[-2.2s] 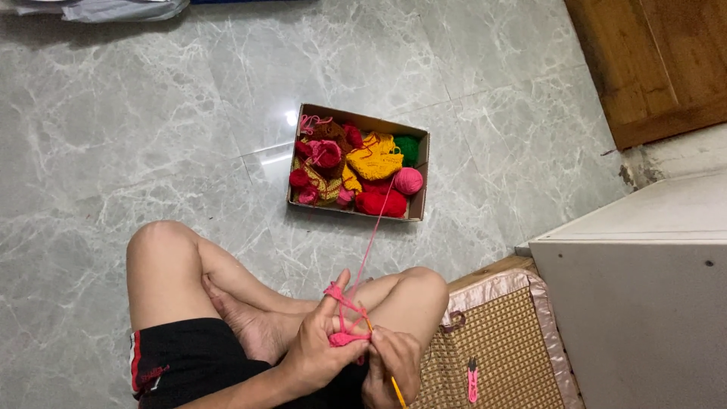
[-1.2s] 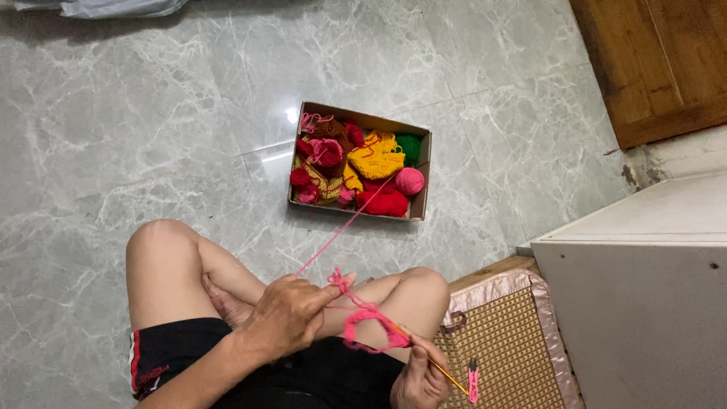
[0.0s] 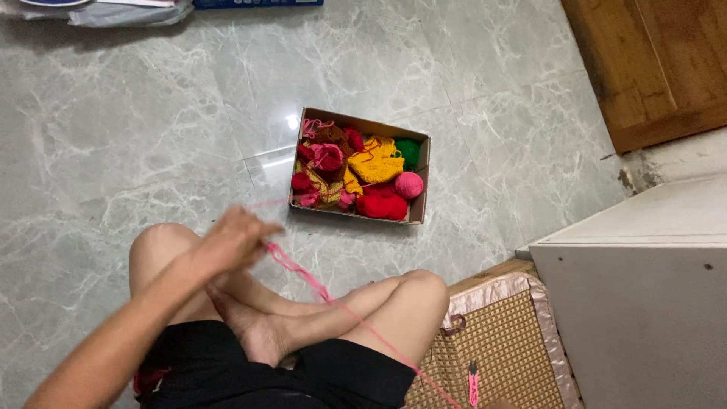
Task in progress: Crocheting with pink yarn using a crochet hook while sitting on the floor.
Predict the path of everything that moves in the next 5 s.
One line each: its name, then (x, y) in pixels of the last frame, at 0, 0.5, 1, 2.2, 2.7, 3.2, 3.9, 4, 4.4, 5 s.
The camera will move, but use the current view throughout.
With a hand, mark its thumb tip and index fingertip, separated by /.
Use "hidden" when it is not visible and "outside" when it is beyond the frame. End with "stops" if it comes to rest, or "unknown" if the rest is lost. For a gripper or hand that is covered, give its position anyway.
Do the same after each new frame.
gold crochet hook: hidden hidden (494, 387) (410, 363) (408, 352) (398, 362) (411, 362) (415, 360) (405, 352) (403, 364)
pink crochet piece with its yarn: hidden hidden (399, 382) (361, 377) (364, 361) (359, 374) (381, 363) (380, 362) (381, 368) (358, 346)
left hand: (263, 249)/(280, 227) (291, 191)/(299, 196) (357, 333)/(404, 289) (331, 322)/(361, 270) (334, 326)/(352, 319) (335, 312)/(347, 307) (336, 313)/(344, 287) (332, 326)/(318, 326) (360, 394)/(374, 290) (378, 361)/(366, 271)

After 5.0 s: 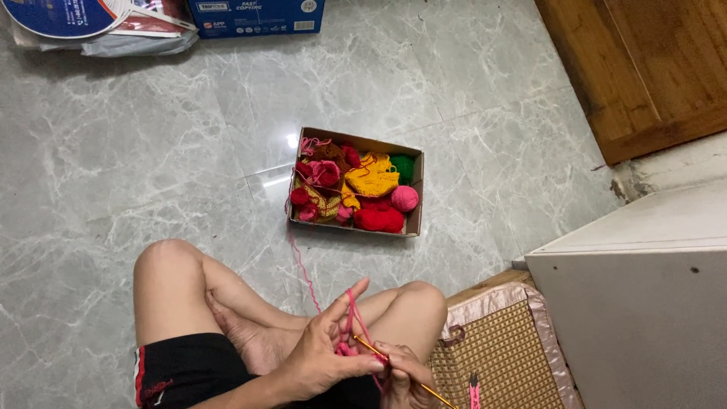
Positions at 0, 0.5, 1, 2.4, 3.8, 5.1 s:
gold crochet hook: (403, 373) (400, 369) (395, 368) (403, 376) (379, 365) (396, 354)
left hand: (378, 368)/(365, 280) (375, 365)/(351, 283) (375, 360)/(358, 288) (357, 362)/(360, 291) (365, 369)/(364, 295) (369, 367)/(374, 311)
right hand: (399, 375)/(392, 362) (396, 372)/(393, 358) (398, 378)/(393, 360) (408, 387)/(396, 370) (373, 379)/(375, 366) (405, 360)/(395, 348)

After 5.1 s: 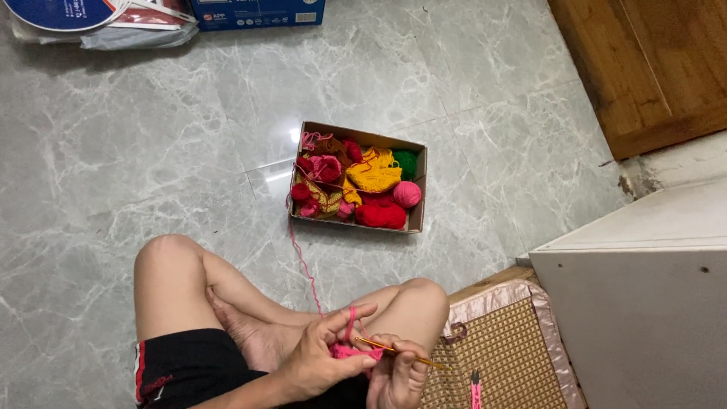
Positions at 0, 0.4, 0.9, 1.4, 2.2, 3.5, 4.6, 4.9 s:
gold crochet hook: (398, 352) (387, 368) (409, 349) (418, 357) (377, 367) (400, 353) (409, 368) (412, 367)
pink crochet piece with its yarn: (357, 353) (352, 352) (355, 349) (350, 353) (349, 341) (366, 354) (382, 382) (371, 363)
left hand: (370, 365)/(376, 309) (368, 357)/(365, 304) (364, 360)/(372, 315) (355, 361)/(368, 318) (364, 351)/(366, 312) (366, 359)/(364, 345) (369, 406)/(394, 316) (382, 375)/(383, 302)
right hand: (407, 358)/(397, 347) (376, 358)/(378, 346) (418, 353)/(407, 342) (419, 360)/(406, 352) (370, 375)/(374, 359) (413, 358)/(401, 350) (418, 370)/(404, 365) (421, 374)/(409, 363)

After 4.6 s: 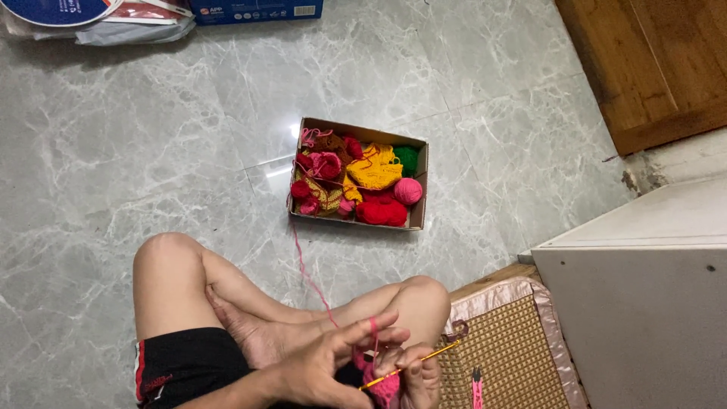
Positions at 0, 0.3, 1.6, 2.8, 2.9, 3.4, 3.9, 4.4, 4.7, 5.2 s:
gold crochet hook: (409, 366) (412, 365) (417, 369) (409, 375) (410, 376) (404, 358) (413, 353) (468, 397) (415, 365) (395, 363)
pink crochet piece with its yarn: (382, 381) (371, 361) (352, 349) (353, 346) (353, 347) (349, 345) (380, 374) (384, 378) (387, 381) (366, 356)
left hand: (368, 405)/(393, 315) (381, 374)/(382, 300) (360, 352)/(370, 312) (360, 357)/(375, 315) (357, 358)/(376, 319) (369, 357)/(381, 316) (346, 353)/(331, 356) (359, 396)/(350, 393) (378, 406)/(393, 316) (376, 367)/(370, 294)
right hand: (417, 368)/(404, 363) (421, 372)/(409, 361) (427, 378)/(416, 366) (417, 387)/(404, 371) (422, 390)/(406, 375) (412, 367)/(399, 353) (421, 353)/(408, 348) (425, 382)/(415, 381) (428, 367)/(414, 360) (394, 357)/(387, 339)

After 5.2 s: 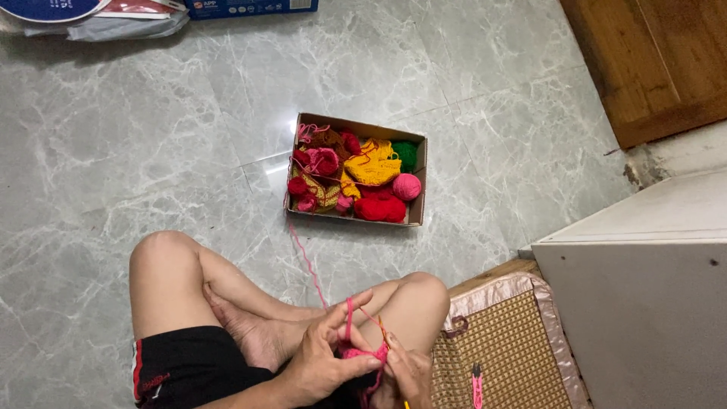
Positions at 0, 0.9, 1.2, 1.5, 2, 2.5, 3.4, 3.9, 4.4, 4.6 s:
gold crochet hook: (393, 364) (420, 360) (416, 368) (387, 366) (392, 375) (395, 364) (381, 356) (412, 368) (390, 370) (391, 367)
pink crochet piece with its yarn: (365, 357) (354, 360) (352, 357) (352, 344) (356, 344) (360, 355) stops
left hand: (374, 368)/(368, 295) (355, 368)/(369, 313) (355, 362)/(367, 313) (359, 348)/(364, 323) (357, 350)/(364, 301) (366, 365)/(374, 319) (365, 363)/(372, 302) (360, 355)/(363, 326) (371, 362)/(370, 306) (370, 362)/(368, 308)
right hand: (392, 358)/(386, 340) (423, 363)/(411, 356) (418, 370)/(409, 361) (397, 387)/(383, 369) (401, 394)/(393, 373) (395, 371)/(390, 355) (380, 376)/(383, 362) (421, 377)/(407, 362) (393, 382)/(388, 364) (383, 372)/(382, 357)

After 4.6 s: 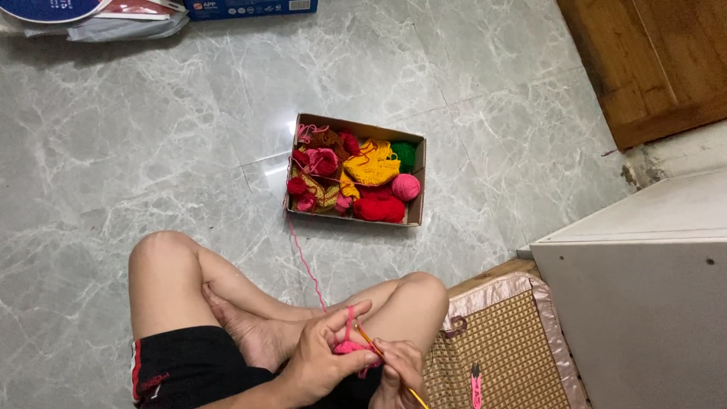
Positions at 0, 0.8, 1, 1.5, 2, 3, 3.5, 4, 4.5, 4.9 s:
gold crochet hook: (392, 366) (401, 377) (408, 380) (401, 348) (472, 387) (392, 353) (404, 350) (417, 368) (371, 358) (382, 364)
pink crochet piece with its yarn: (357, 351) (343, 351) (339, 354) (369, 355) (368, 356) (367, 358) (359, 360) (352, 354) (342, 330) (354, 343)
left hand: (371, 361)/(369, 306) (347, 355)/(372, 323) (336, 349)/(361, 331) (371, 367)/(384, 322) (362, 377)/(361, 369) (377, 370)/(361, 290) (358, 367)/(366, 297) (353, 359)/(366, 300) (355, 334)/(349, 284) (355, 351)/(358, 290)
right hand: (384, 370)/(383, 356) (410, 392)/(400, 375) (416, 392)/(406, 376) (411, 354)/(402, 344) (425, 378)/(414, 377) (393, 363)/(397, 366) (420, 350)/(406, 345) (415, 371)/(409, 361) (360, 366)/(367, 352) (391, 385)/(381, 363)

